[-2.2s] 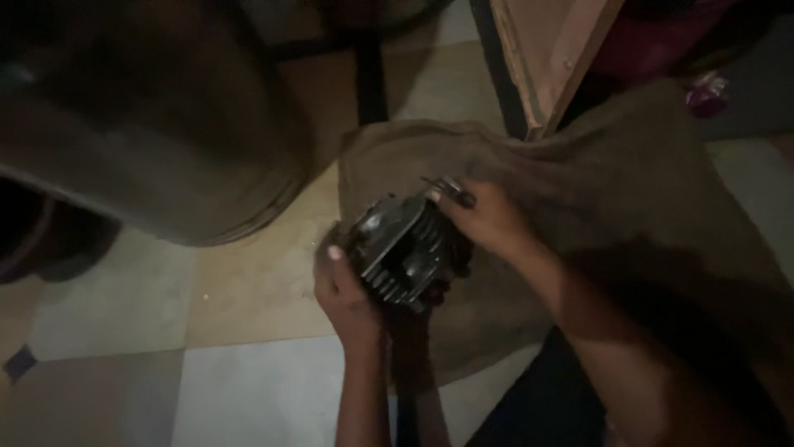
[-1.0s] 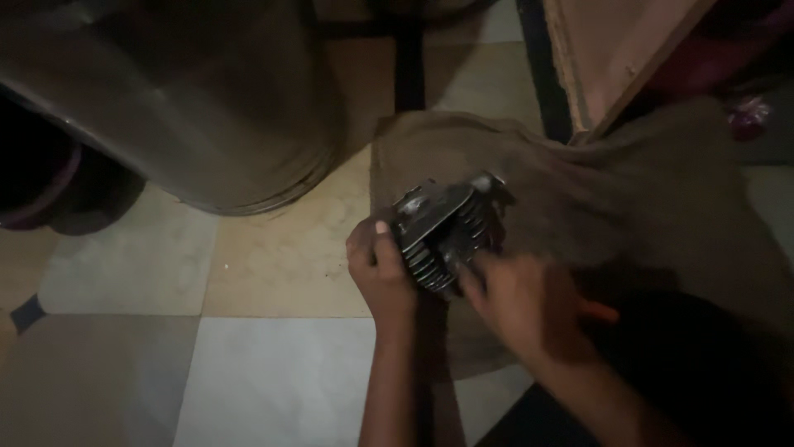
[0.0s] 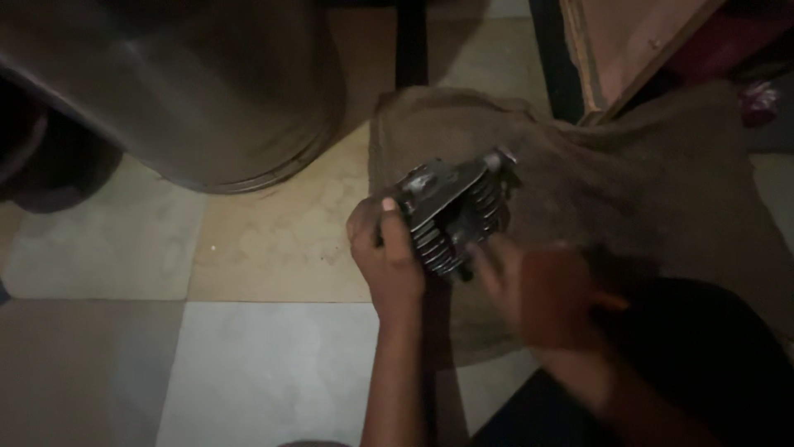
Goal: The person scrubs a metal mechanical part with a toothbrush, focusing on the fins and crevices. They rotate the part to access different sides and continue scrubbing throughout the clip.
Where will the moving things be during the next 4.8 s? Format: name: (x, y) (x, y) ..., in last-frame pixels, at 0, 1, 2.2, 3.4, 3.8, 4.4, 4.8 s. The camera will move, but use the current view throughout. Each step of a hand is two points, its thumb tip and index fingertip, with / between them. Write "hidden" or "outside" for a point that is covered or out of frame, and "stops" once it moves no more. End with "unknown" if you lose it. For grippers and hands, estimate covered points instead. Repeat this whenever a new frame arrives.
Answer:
orange-handled scraping tool: (600, 299) (594, 305) (604, 304) (617, 296) (605, 309) (606, 302) (614, 288)
right hand: (472, 257)/(496, 265) (469, 267)/(484, 268) (493, 274)/(491, 256) (492, 267)/(497, 262) (499, 290)/(498, 266) (494, 285)/(493, 262) (501, 268)/(503, 262)

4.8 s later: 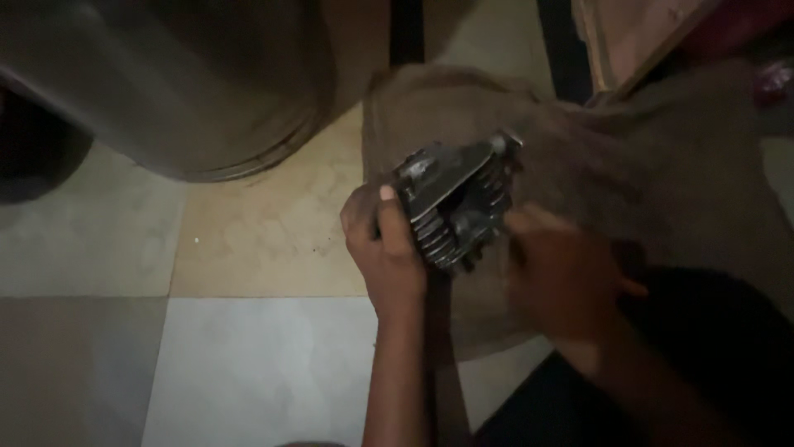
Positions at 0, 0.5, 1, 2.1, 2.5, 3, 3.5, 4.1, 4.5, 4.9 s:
orange-handled scraping tool: (627, 286) (619, 282) (611, 283) (599, 313) (547, 236) (550, 226) (600, 307) (612, 293) (590, 313) (617, 309)
left hand: (389, 195)/(394, 188) (388, 194)/(392, 188) (388, 193)/(391, 188) (390, 195)/(398, 182) (386, 198)/(390, 188) (381, 192)/(394, 183) (374, 195)/(395, 182) stops
right hand: (505, 262)/(507, 256) (493, 272)/(496, 252) (489, 263)/(496, 260) (482, 293)/(475, 268) (523, 249)/(540, 247) (559, 236)/(560, 243) (477, 263)/(483, 262) (482, 263)/(494, 269) (476, 278)/(477, 261) (482, 273)/(490, 274)

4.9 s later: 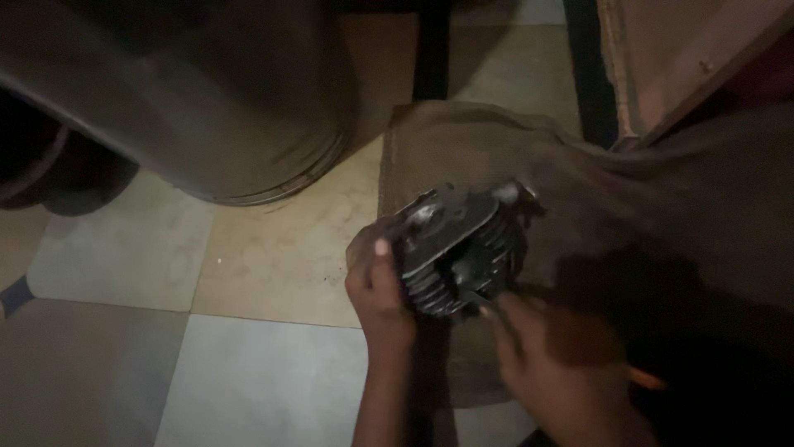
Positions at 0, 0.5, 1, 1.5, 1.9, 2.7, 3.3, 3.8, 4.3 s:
finned metal cylinder head: (459, 248) (455, 248) (484, 247) (506, 262) (480, 253) (464, 252) (461, 251) stops
orange-handled scraping tool: (638, 376) (645, 353) (676, 348) (531, 337) (622, 279) (545, 290) (552, 294) (540, 295) (531, 306)
left hand: (379, 242)/(397, 229) (378, 239)/(396, 230) (491, 267)/(473, 240) (476, 263)/(467, 236) (411, 247)/(415, 229) (385, 242)/(403, 226) (376, 246)/(395, 228) stops
right hand: (492, 323)/(501, 323) (505, 293)/(524, 304) (546, 348)/(563, 360) (542, 346)/(537, 340) (627, 278)/(616, 302) (566, 293)/(568, 299) (545, 305)/(563, 305) (535, 320)/(553, 320) (530, 324)/(546, 332)

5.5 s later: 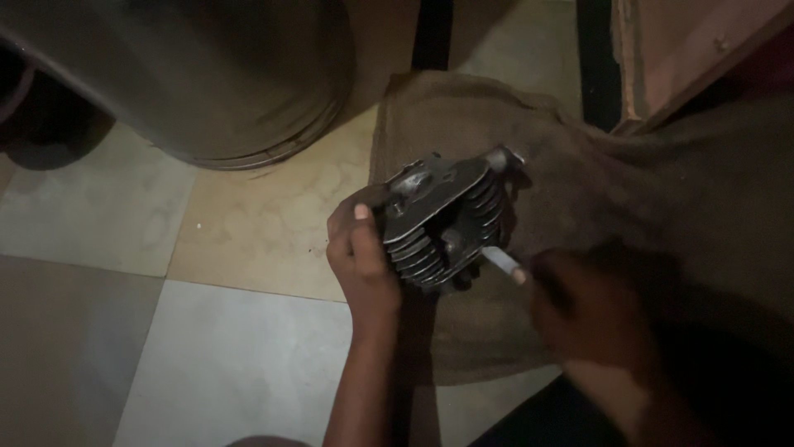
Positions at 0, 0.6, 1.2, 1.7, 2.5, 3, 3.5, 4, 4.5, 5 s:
orange-handled scraping tool: (519, 272) (525, 271) (543, 271) (536, 302) (527, 260) (523, 265) (534, 237) (626, 359) (538, 254) (681, 250)
right hand: (533, 293)/(537, 307) (536, 286)/(534, 301) (539, 279)/(545, 289) (520, 263)/(522, 293) (515, 267)/(528, 287) (528, 276)/(531, 271) (534, 258)/(559, 254) (485, 286)/(486, 276) (520, 265)/(547, 271) (522, 250)/(547, 252)

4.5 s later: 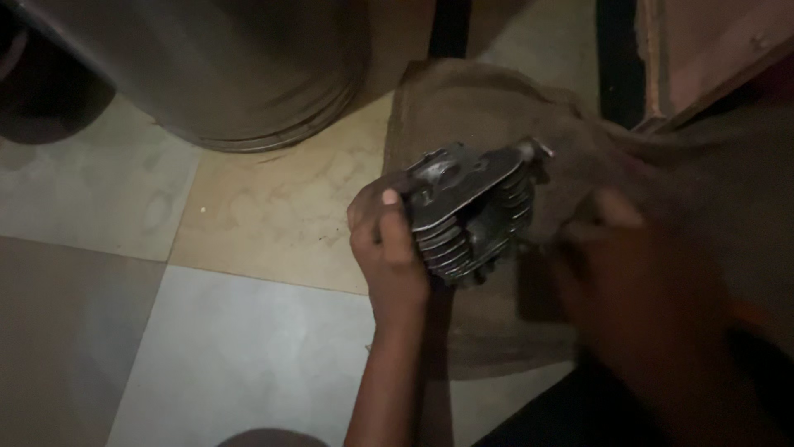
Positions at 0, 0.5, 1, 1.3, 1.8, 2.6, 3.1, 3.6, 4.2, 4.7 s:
finned metal cylinder head: (471, 211) (472, 211) (473, 209) (476, 209) (475, 212) (513, 198) (514, 202) (467, 203) (472, 201) (474, 199)
orange-handled scraping tool: (564, 255) (721, 256) (647, 368) (537, 288) (538, 269) (561, 251) (535, 258) (550, 254) (528, 258) (526, 249)
left hand: (393, 197)/(414, 190) (394, 196)/(412, 187) (391, 197)/(410, 186) (397, 195)/(413, 185) (395, 196)/(416, 187) (492, 215)/(473, 186) (481, 222)/(468, 199) (381, 212)/(411, 194) (385, 207)/(405, 186) (389, 209)/(410, 189)
right hand: (546, 265)/(572, 272) (548, 250)/(575, 252) (503, 297)/(521, 281) (532, 312)/(535, 282) (544, 276)/(553, 275) (566, 285)/(570, 287) (529, 297)/(534, 291) (559, 260)/(555, 280) (524, 260)/(523, 283) (524, 257)/(523, 276)

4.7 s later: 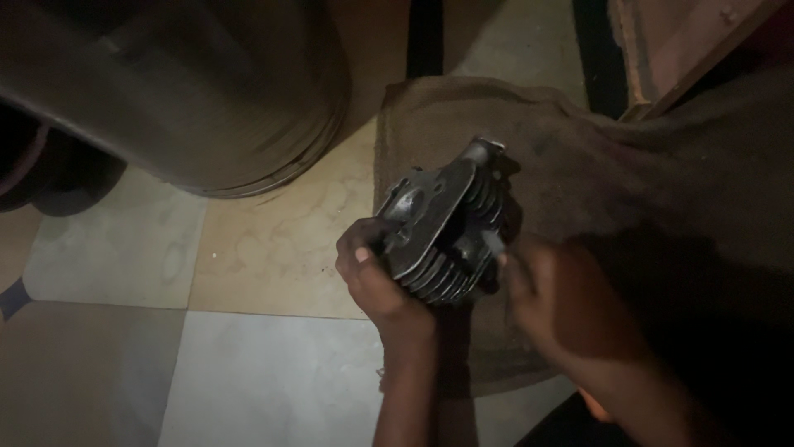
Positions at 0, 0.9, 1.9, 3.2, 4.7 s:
orange-handled scraping tool: (509, 263) (498, 270) (547, 309) (539, 247) (656, 306)
left hand: (360, 250)/(383, 223) (366, 248)/(385, 222) (355, 251)/(377, 224) (365, 248)/(390, 224) (354, 257)/(371, 236)
right hand: (507, 273)/(511, 290) (495, 265)/(505, 280) (513, 259)/(529, 292) (557, 294)/(552, 252) (512, 288)/(512, 259)

